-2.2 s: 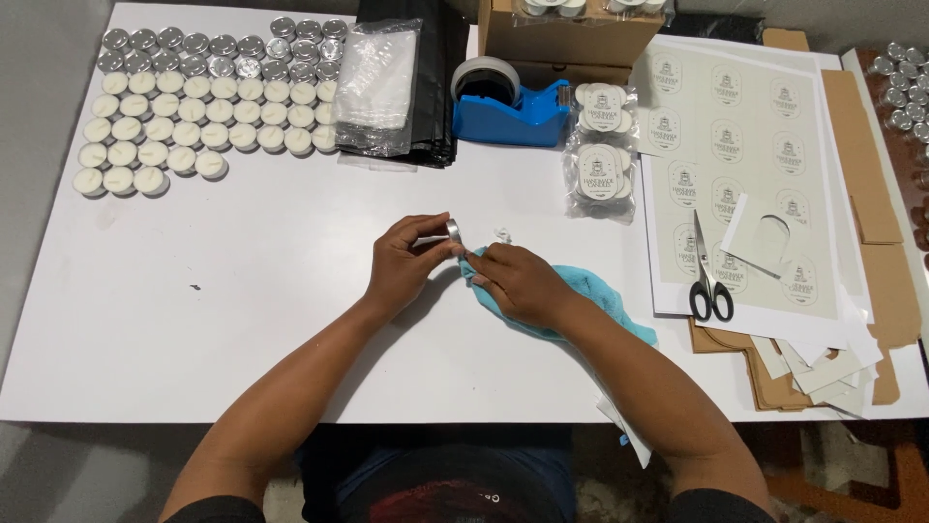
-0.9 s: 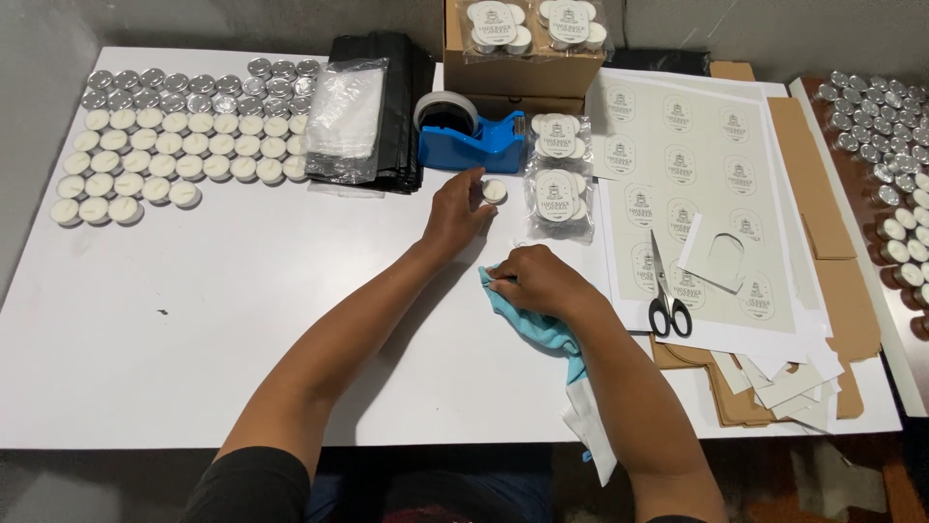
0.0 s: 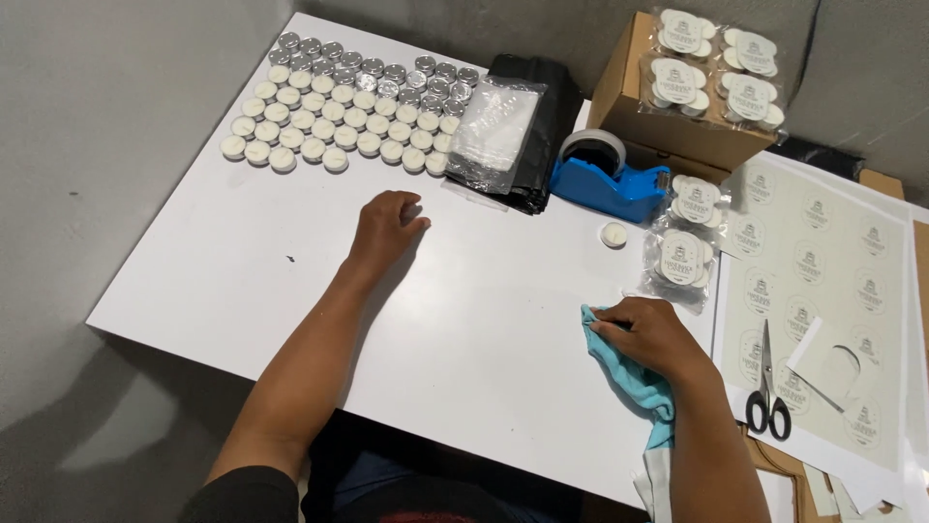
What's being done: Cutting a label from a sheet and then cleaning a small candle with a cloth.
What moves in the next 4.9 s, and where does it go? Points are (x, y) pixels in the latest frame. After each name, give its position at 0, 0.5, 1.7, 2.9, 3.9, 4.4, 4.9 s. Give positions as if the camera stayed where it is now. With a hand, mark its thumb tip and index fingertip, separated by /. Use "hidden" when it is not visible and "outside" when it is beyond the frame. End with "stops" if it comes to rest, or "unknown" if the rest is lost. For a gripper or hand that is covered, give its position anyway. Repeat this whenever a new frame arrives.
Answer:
white tealight candle: (335, 160) (335, 160) (370, 185) (500, 254) (523, 293) stops
light blue cloth: (636, 378) (637, 377) (633, 380) (656, 355) (645, 346) stops
left hand: (422, 223)/(415, 200) (354, 174)/(326, 142) (376, 195)/(361, 173) (492, 272)/(496, 241) (514, 311)/(527, 285) (512, 309)/(523, 284) (510, 308)/(525, 256)
right hand: (598, 321)/(593, 313) (598, 321)/(593, 311) (592, 323)/(587, 307) (557, 296)/(557, 287) (541, 301)/(531, 288) (540, 308)/(526, 289) (541, 300)/(527, 284)

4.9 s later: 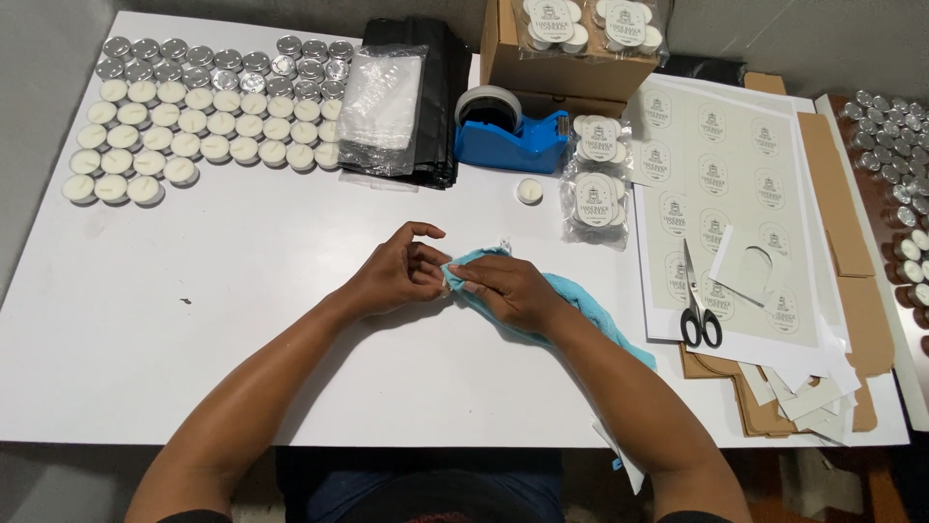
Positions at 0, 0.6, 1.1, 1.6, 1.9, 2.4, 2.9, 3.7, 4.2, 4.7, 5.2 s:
white tealight candle: (447, 279) (453, 272) (453, 272) (452, 272) (452, 272) (450, 265) (449, 267) (446, 264) (443, 270) (447, 269) (441, 256)
left hand: (438, 296)/(441, 238) (444, 291)/(450, 248) (445, 285)/(455, 257) (449, 286)/(455, 255) (448, 286)/(458, 255) (448, 274)/(452, 249) (452, 279)/(453, 254) (448, 284)/(451, 253) (437, 288)/(449, 252) (443, 291)/(452, 248) (440, 267)/(441, 239)
right hand: (464, 281)/(446, 268) (472, 264)/(453, 251) (474, 265)/(455, 248) (478, 265)/(456, 250) (476, 266)/(455, 252) (469, 271)/(450, 261) (461, 275)/(451, 260) (456, 283)/(448, 263) (461, 283)/(446, 271) (469, 263)/(449, 250) (460, 278)/(443, 253)

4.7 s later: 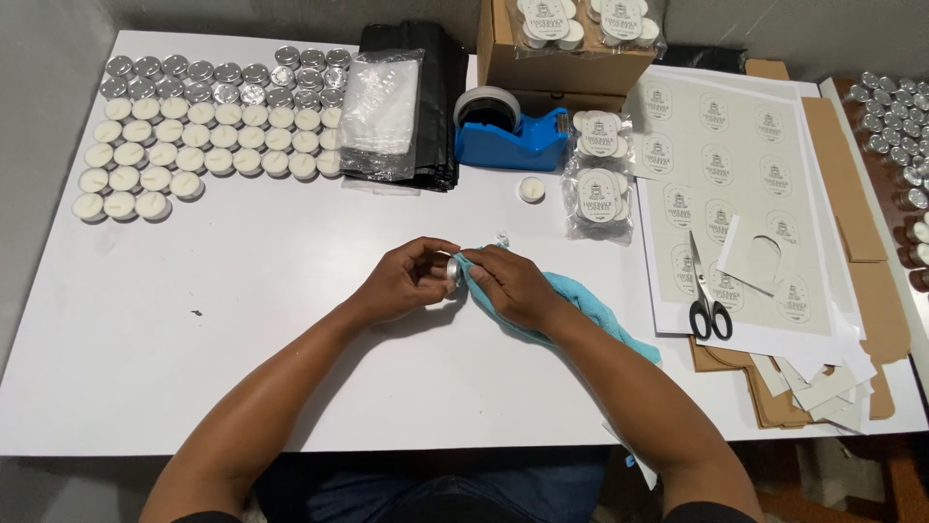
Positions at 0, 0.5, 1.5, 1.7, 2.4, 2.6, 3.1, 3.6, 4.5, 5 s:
white tealight candle: (453, 270) (446, 258) (495, 196) (506, 186) stops
white tealight candle: (151, 205) (151, 205) (151, 205) (151, 205) (151, 205) (151, 205) (151, 205) (151, 205) (233, 223) (390, 227)
light blue cloth: (575, 298) (573, 298) (635, 308) (637, 309) (636, 310) (633, 308) (632, 310) (634, 311) (638, 312) (629, 307)
left hand: (450, 292)/(457, 249) (446, 269)/(446, 241) (494, 207)/(490, 175) (503, 198)/(500, 162) (475, 232)/(472, 203) (424, 251)/(420, 230) (244, 234)/(233, 227) (174, 222)/(130, 198) (243, 231)/(217, 215) (389, 242)/(383, 211)
right hand: (474, 264)/(454, 251) (466, 278)/(448, 254) (542, 278)/(533, 266) (544, 278)/(532, 265) (542, 278)/(530, 265) (541, 278)/(530, 265) (540, 280)/(529, 266) (542, 279)/(529, 266) (542, 279)/(528, 266) (532, 271)/(519, 258)

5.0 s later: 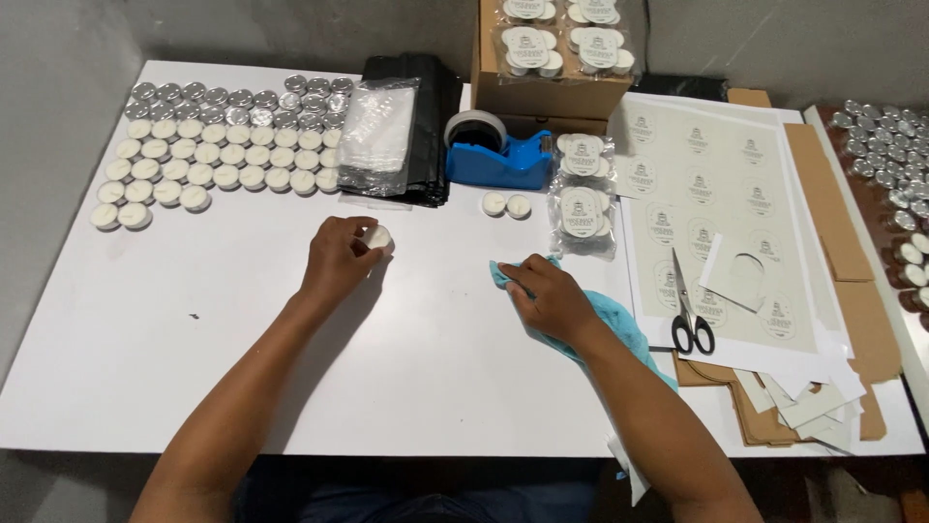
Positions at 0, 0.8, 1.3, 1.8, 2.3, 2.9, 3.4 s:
white tealight candle: (377, 238) (459, 258) (458, 269) stops
light blue cloth: (607, 320) (585, 305) (573, 302) stops
left hand: (376, 253)/(372, 224) (463, 277)/(457, 253) (458, 287)/(457, 263) (459, 287)/(458, 265) (459, 292)/(457, 253) (460, 285)/(463, 257) (461, 278)/(468, 253)
right hand: (513, 283)/(501, 271) (486, 268)/(477, 257) (470, 278)/(461, 269) (470, 274)/(459, 262) (476, 266)/(462, 256) (477, 262)/(461, 251) (479, 264)/(465, 260)

